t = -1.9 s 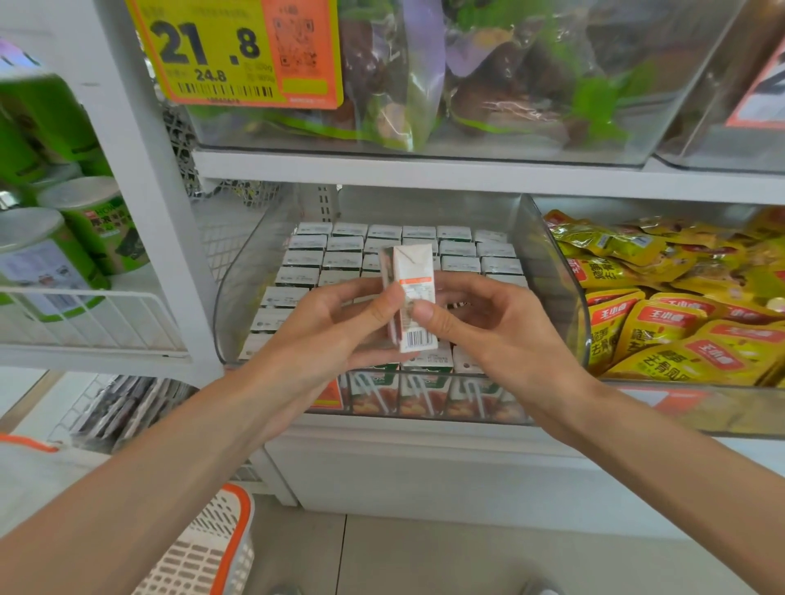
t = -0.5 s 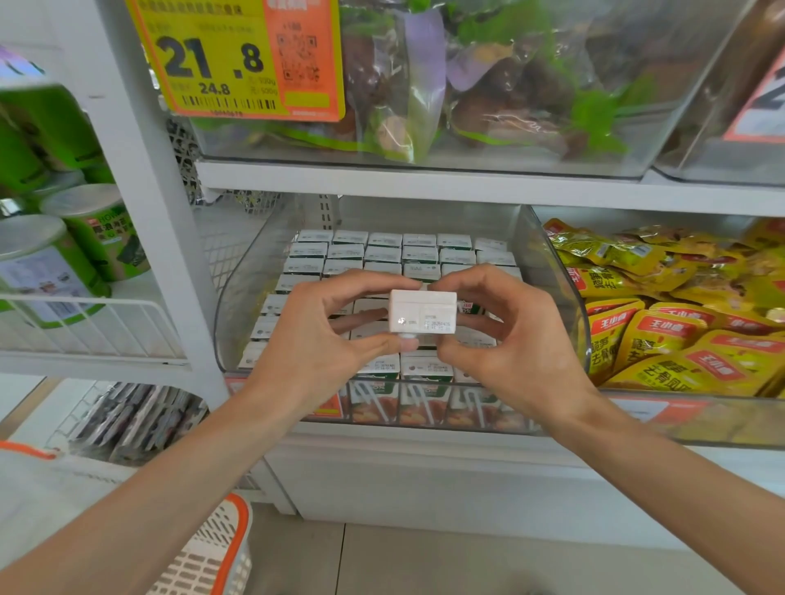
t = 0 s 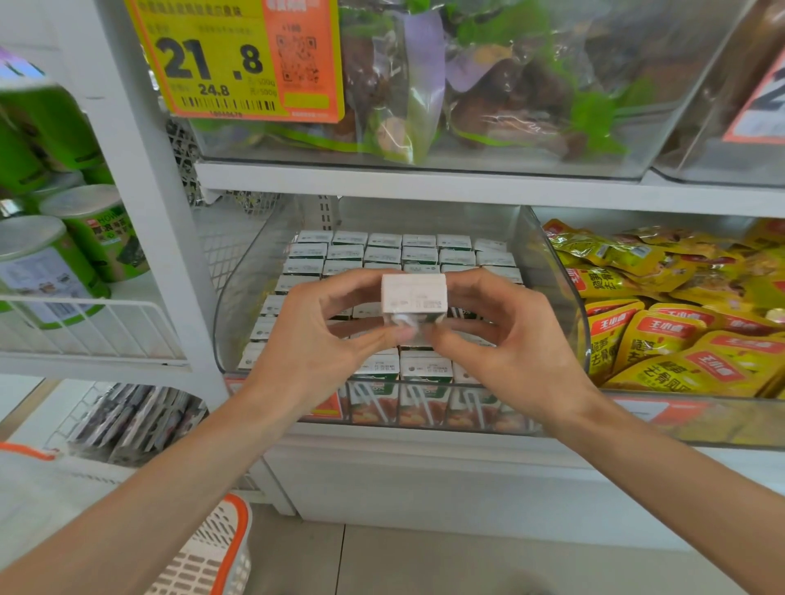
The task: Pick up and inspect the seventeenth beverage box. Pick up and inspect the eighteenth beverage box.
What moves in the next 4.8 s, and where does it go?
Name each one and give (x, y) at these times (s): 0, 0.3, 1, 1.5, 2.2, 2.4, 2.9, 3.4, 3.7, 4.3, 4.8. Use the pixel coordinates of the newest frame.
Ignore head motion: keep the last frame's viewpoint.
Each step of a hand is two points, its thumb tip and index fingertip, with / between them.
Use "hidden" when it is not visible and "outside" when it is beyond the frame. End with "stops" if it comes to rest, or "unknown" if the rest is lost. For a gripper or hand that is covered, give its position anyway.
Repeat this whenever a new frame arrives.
white and green apple juice box: (413, 299) (425, 302) (418, 306) (417, 313) (421, 296) (416, 287) (406, 288) (464, 288) (487, 285) (474, 315) (477, 314)
left hand: (415, 335)/(408, 271) (391, 293)/(391, 229) (379, 286)/(409, 268) (392, 284)/(398, 253) (405, 292)/(396, 246) (420, 322)/(414, 260) (422, 323)/(412, 262) (424, 317)/(407, 261) (419, 334)/(430, 295) (414, 331)/(435, 309) (413, 333)/(433, 311)
right hand: (422, 329)/(426, 289) (448, 282)/(446, 259) (440, 287)/(418, 311) (448, 313)/(414, 289) (426, 301)/(419, 274) (412, 340)/(413, 284) (405, 335)/(422, 264) (458, 290)/(452, 252) (475, 286)/(471, 252) (491, 306)/(460, 295) (500, 325)/(492, 295)

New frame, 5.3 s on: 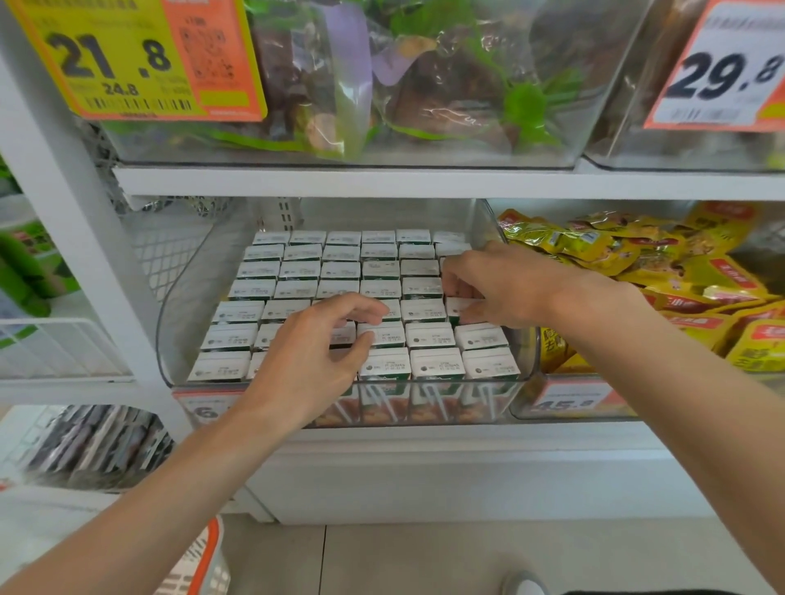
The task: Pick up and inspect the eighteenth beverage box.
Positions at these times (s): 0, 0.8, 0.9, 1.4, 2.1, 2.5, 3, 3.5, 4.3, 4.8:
white and green orange juice box: (462, 307) (406, 289) (385, 302) (332, 303) (339, 306) (345, 303) (350, 307) (355, 303) (364, 308) (347, 315)
left hand: (369, 332)/(388, 308) (393, 310)/(399, 275) (374, 308)/(387, 279) (308, 289)/(334, 290) (306, 294)/(336, 288) (310, 301)/(337, 287) (338, 303)/(369, 302) (336, 313)/(333, 298) (332, 309)/(347, 291) (347, 311)/(362, 285)
right hand: (459, 316)/(451, 289) (406, 266)/(395, 243) (389, 264)/(380, 243) (365, 305)/(368, 291) (370, 308)/(373, 302) (379, 303)/(375, 306) (360, 320)/(355, 297) (390, 311)/(384, 297) (388, 315)/(386, 297) (362, 333)/(360, 291)

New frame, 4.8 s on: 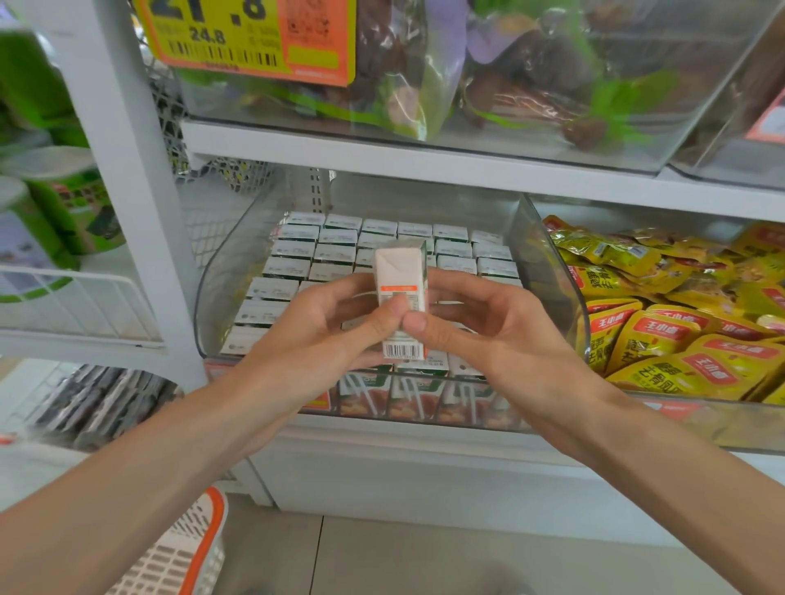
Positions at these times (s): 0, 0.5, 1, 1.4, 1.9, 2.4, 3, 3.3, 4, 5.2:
white and green orange juice box: (402, 302) (411, 297) (406, 301) (410, 299) (420, 308) (424, 302) (412, 293) (407, 310) (401, 294) (420, 295)
left hand: (403, 298)/(413, 273) (386, 285)/(400, 275) (391, 297)/(396, 265) (387, 303)/(397, 273) (414, 325)/(407, 270) (414, 346)/(415, 256) (420, 332)/(389, 278) (411, 332)/(394, 278) (409, 324)/(386, 280) (438, 325)/(431, 248)
right hand: (412, 323)/(410, 280) (423, 314)/(422, 281) (421, 322)/(416, 282) (433, 311)/(421, 278) (410, 329)/(411, 285) (413, 348)/(416, 273) (404, 331)/(417, 264) (413, 346)/(400, 274) (407, 327)/(419, 272) (451, 287)/(422, 313)

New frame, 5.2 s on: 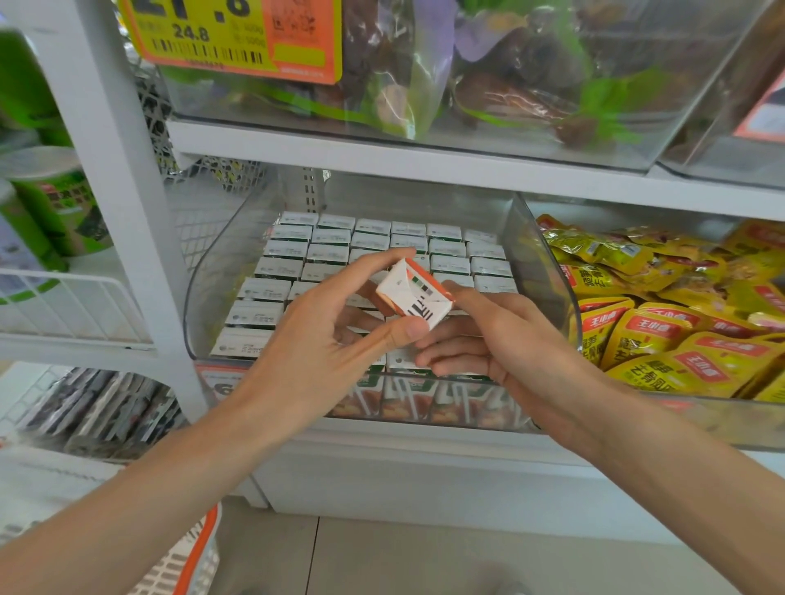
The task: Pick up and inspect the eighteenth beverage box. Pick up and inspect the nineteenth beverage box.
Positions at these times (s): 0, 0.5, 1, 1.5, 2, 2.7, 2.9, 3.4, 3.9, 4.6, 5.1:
white and green orange juice box: (412, 294) (429, 314) (428, 298) (416, 288) (445, 300) (504, 294) (501, 300) (501, 312) stops
left hand: (428, 325)/(421, 248) (423, 339)/(419, 267) (409, 343)/(425, 273) (414, 334)/(405, 252) (432, 342)/(424, 284) (444, 320)/(459, 290) (440, 320)/(457, 294) (419, 322)/(443, 300) (416, 326)/(443, 305) stops
right hand: (443, 286)/(415, 313) (430, 276)/(413, 295) (447, 268)/(410, 281) (416, 332)/(418, 268) (427, 318)/(423, 267) (495, 300)/(476, 263) (489, 307)/(473, 268) (490, 285)/(477, 271) (481, 296)/(481, 271) (473, 289)/(479, 272) (472, 289)/(476, 262)

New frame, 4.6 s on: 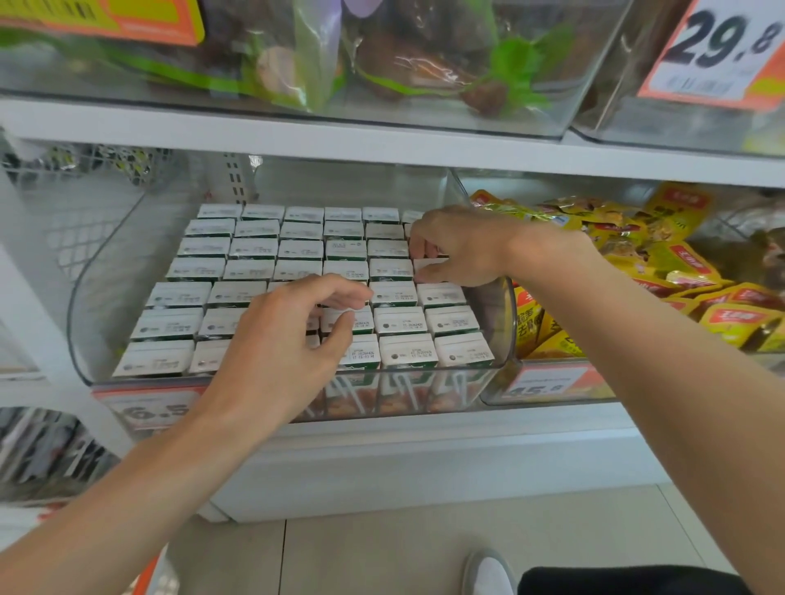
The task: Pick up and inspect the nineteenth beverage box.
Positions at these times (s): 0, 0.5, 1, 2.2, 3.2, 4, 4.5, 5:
white and green apple juice box: (429, 267) (434, 260) (442, 241) (338, 304) (325, 284) (312, 282) (334, 281) (325, 277)
left hand: (348, 317)/(374, 294) (348, 317)/(374, 294) (342, 317)/(369, 295) (305, 294)/(336, 275) (286, 270)/(316, 254) (308, 289)/(323, 264) (298, 279)/(312, 267) (289, 272)/(308, 262)
right hand: (411, 273)/(418, 254) (410, 272)/(413, 244) (428, 251)/(418, 220) (379, 286)/(375, 287) (340, 314)/(342, 281) (343, 294)/(348, 283) (364, 292)/(359, 287) (354, 289)/(353, 289)

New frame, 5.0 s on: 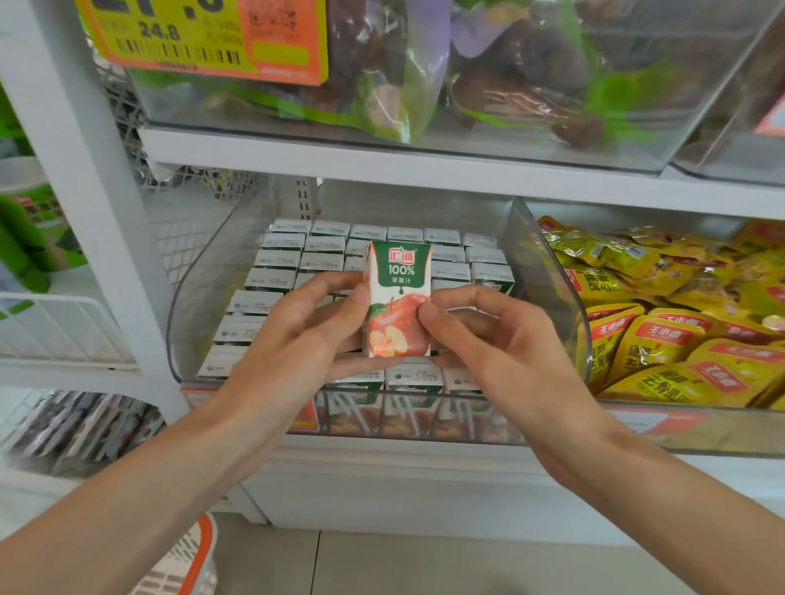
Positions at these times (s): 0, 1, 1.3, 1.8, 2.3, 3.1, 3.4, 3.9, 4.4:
white and green apple juice box: (399, 298) (394, 302) (394, 307) (398, 309) (412, 299) (412, 302) (418, 311) (413, 298) (416, 307)
left hand: (366, 291)/(381, 281) (375, 298)/(380, 278) (385, 308)/(381, 282) (375, 303)/(392, 274) (395, 325)/(387, 266) (393, 308)/(388, 254) (384, 301)/(418, 260) (388, 306)/(408, 255) (404, 336)/(405, 261)
right hand: (426, 312)/(423, 311) (404, 321)/(410, 313) (390, 335)/(404, 314) (412, 339)/(415, 313) (416, 342)/(418, 297) (431, 304)/(439, 252) (442, 292)/(432, 277) (430, 292)/(402, 289) (429, 270)/(412, 271)

